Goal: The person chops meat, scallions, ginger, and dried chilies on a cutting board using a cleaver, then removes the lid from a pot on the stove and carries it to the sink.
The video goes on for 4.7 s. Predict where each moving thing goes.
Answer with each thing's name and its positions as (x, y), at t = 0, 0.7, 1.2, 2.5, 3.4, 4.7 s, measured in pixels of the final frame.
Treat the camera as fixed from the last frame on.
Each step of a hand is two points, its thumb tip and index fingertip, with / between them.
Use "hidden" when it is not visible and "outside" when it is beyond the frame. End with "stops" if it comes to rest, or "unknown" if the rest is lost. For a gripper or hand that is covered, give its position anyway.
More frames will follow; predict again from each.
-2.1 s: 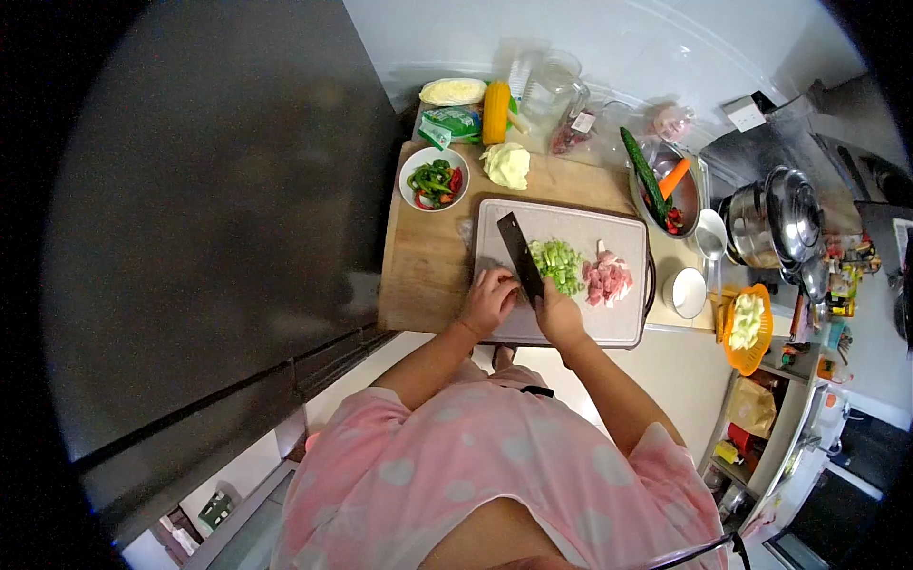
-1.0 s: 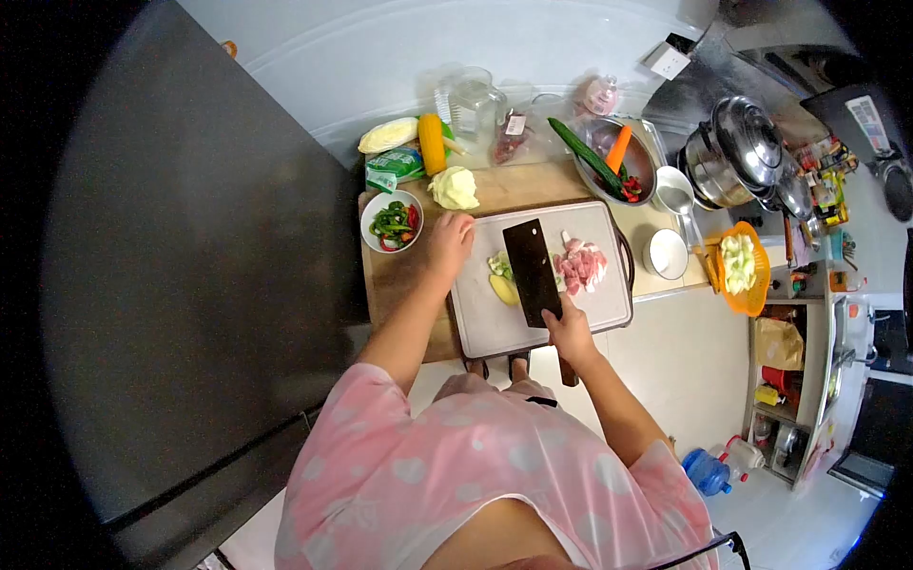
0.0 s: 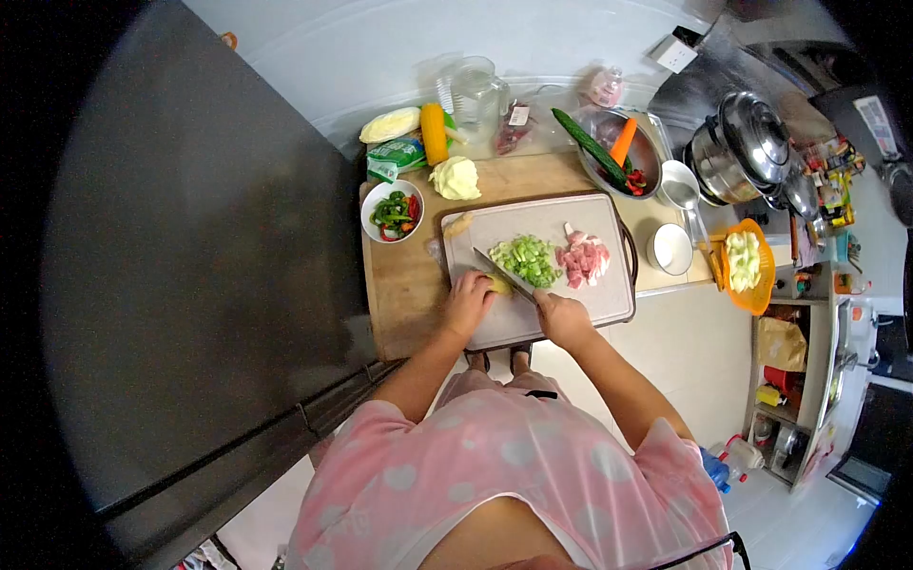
cleaver with wooden handle: (509, 276) (499, 270) (500, 270) (500, 274) (493, 269) (488, 268)
right hand: (541, 309)/(542, 299) (529, 304)/(530, 296) (535, 304)/(531, 292) (534, 307)/(530, 296) (524, 302)/(523, 291) (519, 301)/(521, 291)

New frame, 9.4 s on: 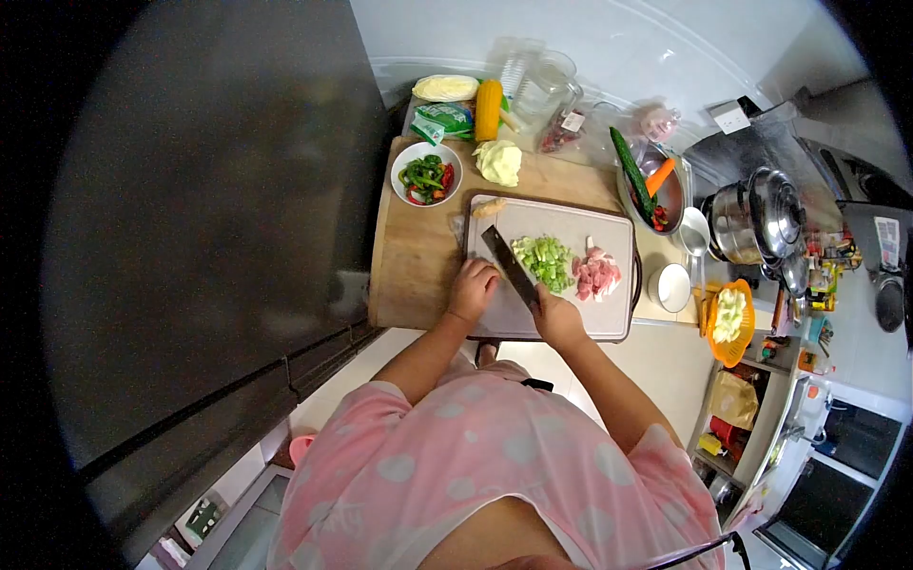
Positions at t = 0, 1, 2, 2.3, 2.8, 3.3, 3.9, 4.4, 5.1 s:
cleaver with wooden handle: (512, 268) (531, 307) (540, 304) (563, 311) (579, 304) (577, 315) (529, 292) (538, 245) (550, 249)
yellow sliced ginger: (523, 276) (540, 289) (496, 265) (509, 268) (516, 271) (518, 273) (526, 267) (530, 221) (530, 213)
pile of chopped scallions: (545, 262) (545, 262) (545, 262) (545, 262) (545, 262) (545, 262) (553, 260) (555, 230) (571, 221)
left hand: (494, 279)/(495, 275) (492, 260)/(494, 254) (505, 256)/(504, 251) (508, 270)/(517, 259) (526, 293)/(516, 257) (526, 294)/(522, 256) (498, 251)/(501, 255) (478, 223)/(480, 226) (488, 243)/(490, 235)
right hand: (534, 305)/(539, 291) (574, 340)/(579, 324) (585, 325)/(583, 316) (606, 335)/(608, 326) (612, 344)/(622, 333) (619, 344)/(621, 336) (571, 299)/(569, 291) (578, 257)/(576, 249) (604, 269)/(601, 259)

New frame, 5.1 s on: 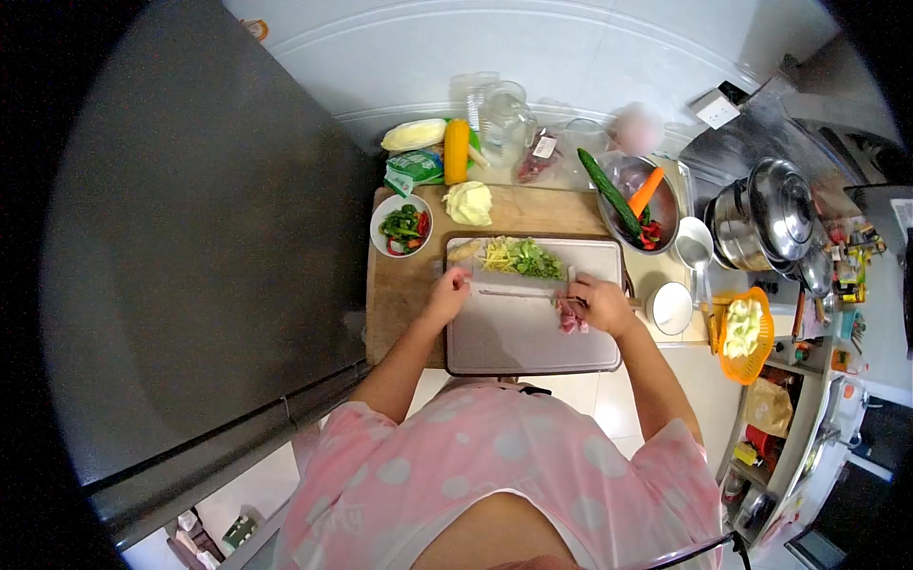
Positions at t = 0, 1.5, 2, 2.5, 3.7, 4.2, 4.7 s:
cleaver with wooden handle: (522, 286) (603, 302) (562, 291) (564, 307) stops
long green cucumber: (609, 191) (609, 191) (609, 191) (602, 184) (623, 163) stops
clear plastic bag of dried chilies: (539, 155) (539, 155) (539, 155) (539, 155) (539, 155) (550, 156) (556, 268)
left hand: (466, 284)/(468, 276) (555, 262)/(555, 258) (520, 249)/(518, 246) (521, 242)/(520, 239) (514, 258)/(510, 254) (501, 270)/(495, 267) (516, 282)/(490, 221)
right hand: (573, 305)/(569, 295) (617, 353)/(624, 340) (567, 338)/(575, 332) (602, 205)/(613, 191) (625, 155)/(636, 147) (594, 138)/(595, 132) (595, 274)/(589, 275)

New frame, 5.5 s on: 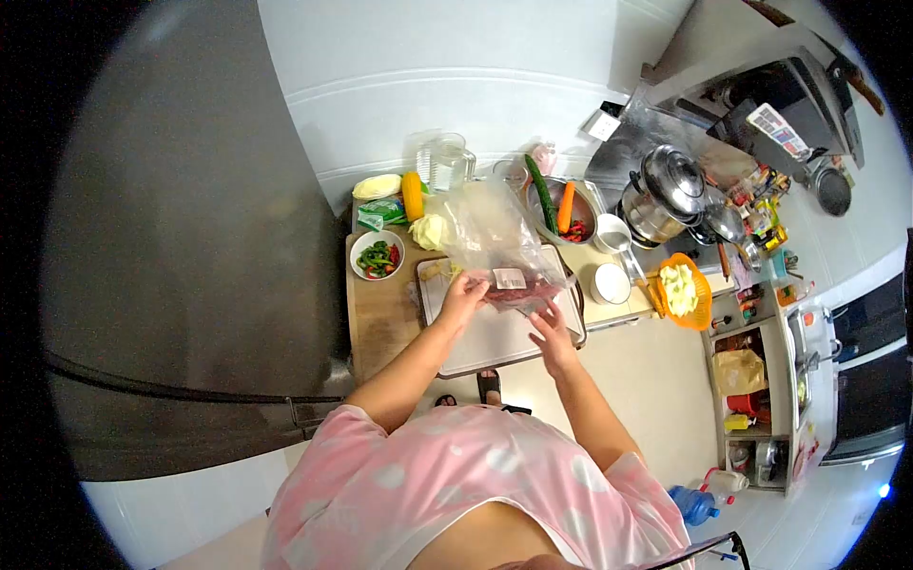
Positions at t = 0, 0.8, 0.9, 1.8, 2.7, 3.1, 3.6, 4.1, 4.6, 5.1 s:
clear plastic bag of dried chilies: (506, 266) (516, 279) (512, 280) (529, 277) (524, 271) (519, 274) (524, 270) (531, 273) (533, 263) (538, 267)
handful of dried red chilies: hidden hidden hidden hidden hidden hidden (468, 281) (466, 289) (459, 293) (475, 301)
left hand: (486, 283)/(485, 274) (433, 277)/(451, 272) (435, 274)/(450, 271) (471, 267)/(472, 261) (442, 269)/(460, 266) (450, 270)/(464, 265) (456, 265)/(472, 265) (454, 274)/(467, 270) (453, 276)/(458, 275) (477, 305)/(477, 290)
right hand: (534, 314)/(546, 302) (534, 290)/(550, 275) (535, 290)/(549, 275) (551, 287)/(559, 276) (548, 270)/(562, 263) (544, 275)/(560, 261) (549, 269)/(570, 262) (557, 270)/(576, 262) (579, 266)/(581, 257) (575, 277)/(564, 275)

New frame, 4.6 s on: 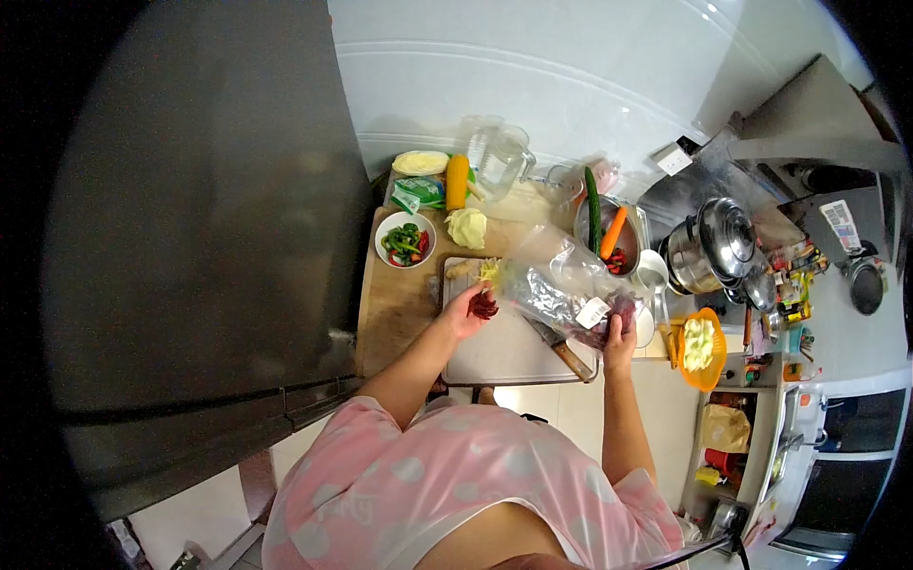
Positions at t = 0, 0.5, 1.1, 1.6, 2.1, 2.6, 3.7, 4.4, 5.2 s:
clear plastic bag of dried chilies: (568, 291) (571, 292) (559, 295) (556, 293) (555, 289) (561, 293) (570, 301) (572, 309) (569, 297)
handful of dried red chilies: (484, 305) (498, 318) stops
left hand: (482, 285)/(487, 285) (500, 321)/(504, 306) (474, 264)/(498, 271) (472, 269)/(491, 270) (474, 257)/(492, 258) (481, 254)/(499, 256) (487, 279)/(493, 282) (527, 309)/(537, 291) (525, 288)/(522, 282)
right hand: (615, 313)/(619, 303) (607, 319)/(596, 311) (583, 307)/(602, 300) (592, 302)/(602, 306) (597, 311)/(591, 307) (578, 322)/(591, 297) (593, 330)/(601, 305) (589, 335)/(596, 308) (585, 322)/(592, 302)

